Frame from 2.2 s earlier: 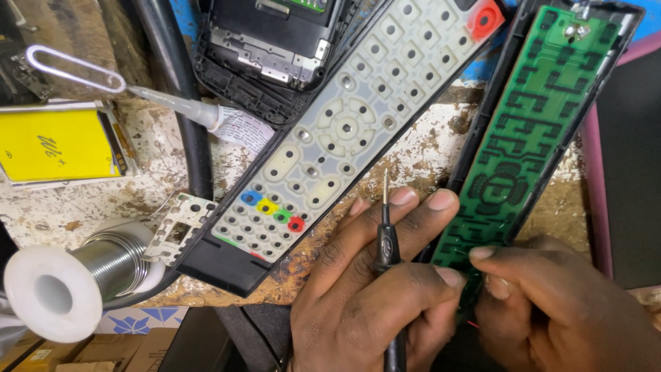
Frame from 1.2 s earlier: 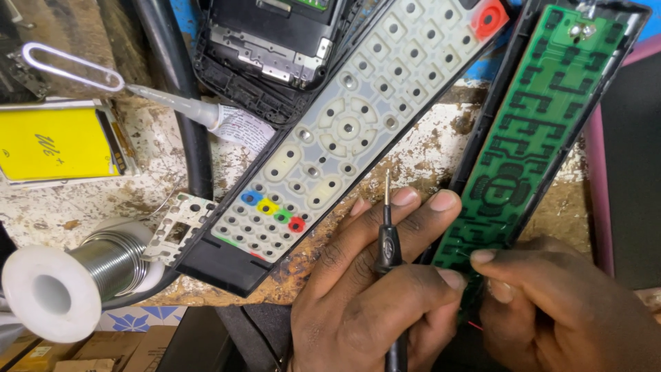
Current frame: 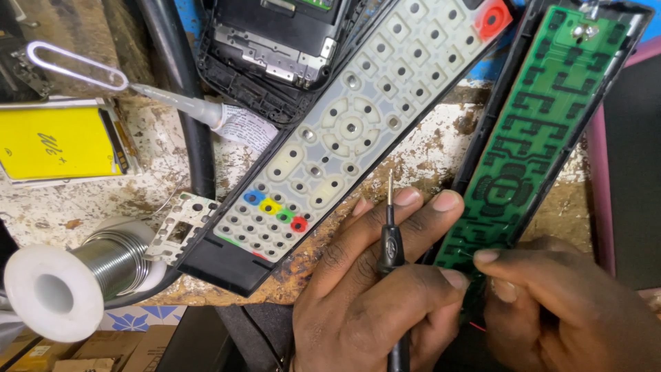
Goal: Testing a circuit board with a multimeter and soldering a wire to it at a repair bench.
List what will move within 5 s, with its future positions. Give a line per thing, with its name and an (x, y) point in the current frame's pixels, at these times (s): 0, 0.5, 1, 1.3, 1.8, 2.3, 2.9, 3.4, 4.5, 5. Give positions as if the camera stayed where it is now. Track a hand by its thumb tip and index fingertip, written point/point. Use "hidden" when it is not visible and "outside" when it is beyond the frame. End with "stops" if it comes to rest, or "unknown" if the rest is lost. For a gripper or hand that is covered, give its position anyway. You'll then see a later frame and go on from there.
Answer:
black multimeter probe: (393, 272) (393, 271) (394, 271) (399, 274) (401, 314) outside outside outside hidden hidden
white spool of solder wire: (83, 281) (83, 281) (83, 281) (83, 281) (83, 281) (83, 281) (83, 281) (83, 281) outside outside
small metal blade: (471, 272) (471, 271) (471, 271) (474, 273) (482, 246) hidden hidden hidden hidden hidden
left hand: (449, 275)/(458, 292) (451, 274)/(459, 294) (450, 281)/(460, 296) (454, 284)/(463, 297) (461, 278)/(465, 273) outside outside outside outside outside
right hand: (501, 274)/(478, 254) (501, 287)/(481, 244) (502, 280)/(481, 246) (510, 272)/(484, 255) (514, 302)/(496, 239) (610, 299)/(620, 285) outside/(608, 370) (506, 310)/(565, 241) unknown

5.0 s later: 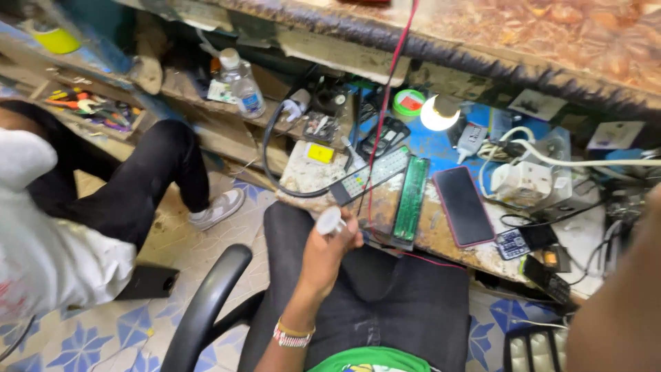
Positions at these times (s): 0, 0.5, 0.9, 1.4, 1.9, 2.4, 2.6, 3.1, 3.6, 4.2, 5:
white spool of solder wire: (330, 222) (359, 246) (368, 245) (380, 219) (378, 205) stops
soldering iron: hidden (537, 298) (439, 252) (460, 251) (474, 232) (466, 223) (467, 228) (468, 230) (475, 241) (459, 250) (464, 251)
left hand: (352, 224)/(345, 217) (386, 250)/(384, 241) (398, 247)/(396, 241) (407, 215)/(405, 218) (396, 195)/(394, 193) stops

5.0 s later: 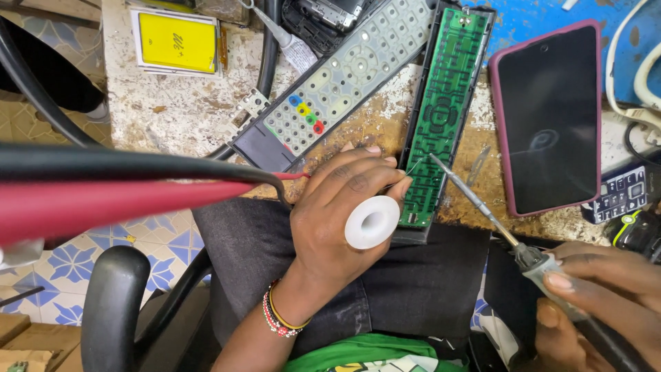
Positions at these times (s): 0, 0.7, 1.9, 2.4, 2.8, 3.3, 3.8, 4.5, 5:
white spool of solder wire: (373, 221) (375, 221) (381, 214) (388, 192) stops
soldering iron: (541, 269) (533, 272) (627, 252) (612, 244) (590, 248) (567, 251) (558, 252) stops
left hand: (406, 181)/(403, 178) (409, 184)/(403, 178) (417, 178)/(414, 171) (433, 163)/(432, 153) (432, 160)/(429, 151) (431, 159)/(428, 150) stops
right hand: (545, 308)/(550, 268) (538, 309)/(541, 270) (647, 292)/(596, 260) outside/(633, 240) (605, 273)/(609, 241) (577, 275)/(584, 253) (553, 276)/(566, 250) (559, 279)/(569, 251) (564, 279)/(575, 251)

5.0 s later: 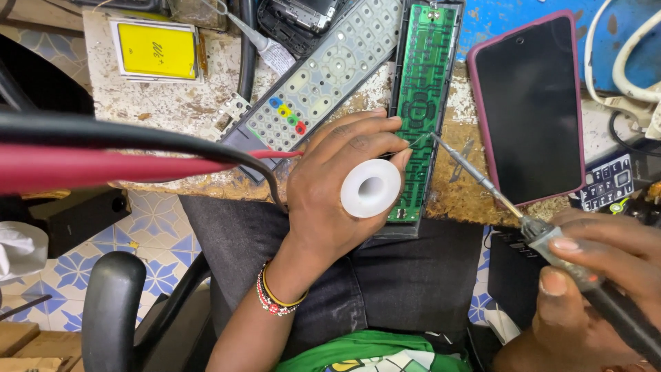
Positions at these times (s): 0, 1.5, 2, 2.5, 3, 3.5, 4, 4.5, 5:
white spool of solder wire: (371, 188) (362, 193) (363, 199) (164, 280) (152, 183) stops
soldering iron: (546, 240) (543, 241) (595, 275) (623, 296) (651, 316) (652, 270) (653, 266) (649, 245) (647, 232)
left hand: (407, 154)/(403, 146) (398, 155)/(393, 149) (401, 166)/(398, 159) (186, 290)/(164, 254) (205, 245)/(143, 153) (63, 2)/outside outside outside outside
right hand: (549, 269)/(561, 241) (542, 264)/(555, 239) (600, 300)/(607, 274) unknown

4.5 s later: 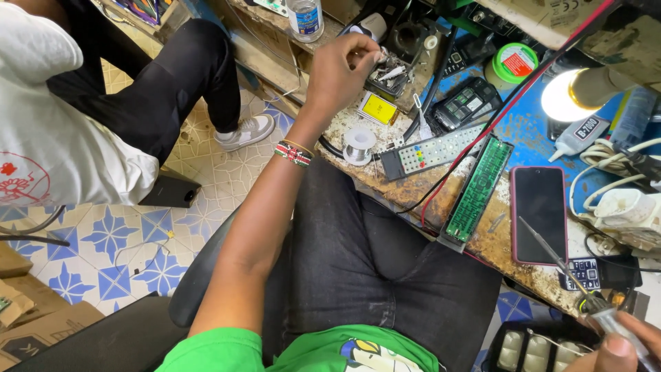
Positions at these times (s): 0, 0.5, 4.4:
short thin wire: (379, 54) (378, 62) (407, 171)
left hand: (377, 54)/(379, 54) (373, 70)/(377, 57) (397, 162)/(396, 182)

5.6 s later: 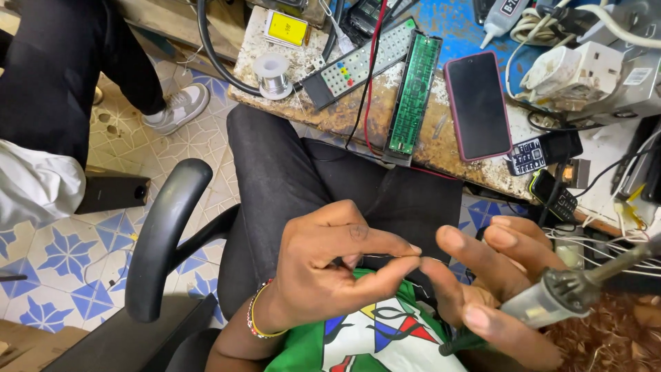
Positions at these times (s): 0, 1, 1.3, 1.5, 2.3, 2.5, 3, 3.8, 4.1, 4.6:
soldering iron: (547, 300) (509, 225) (507, 228) (504, 232) (508, 259) (420, 202) (379, 164) (382, 161) stops
short thin wire: (398, 256) (387, 235) (379, 226) (379, 223) (286, 134) (287, 126) (291, 124) stops
left hand: (415, 254)/(412, 248) (404, 249)/(409, 232) (395, 234)/(394, 228) (398, 234)/(399, 223) (281, 135)/(287, 138) (280, 128)/(287, 128) (283, 126)/(288, 125) stops
right hand: (424, 296)/(471, 297) (423, 251)/(473, 243) (420, 244)/(471, 250) (417, 239)/(464, 246) (528, 275)/(513, 256) (428, 221)/(434, 198) (388, 162)/(392, 164) (392, 157)/(392, 161) stops

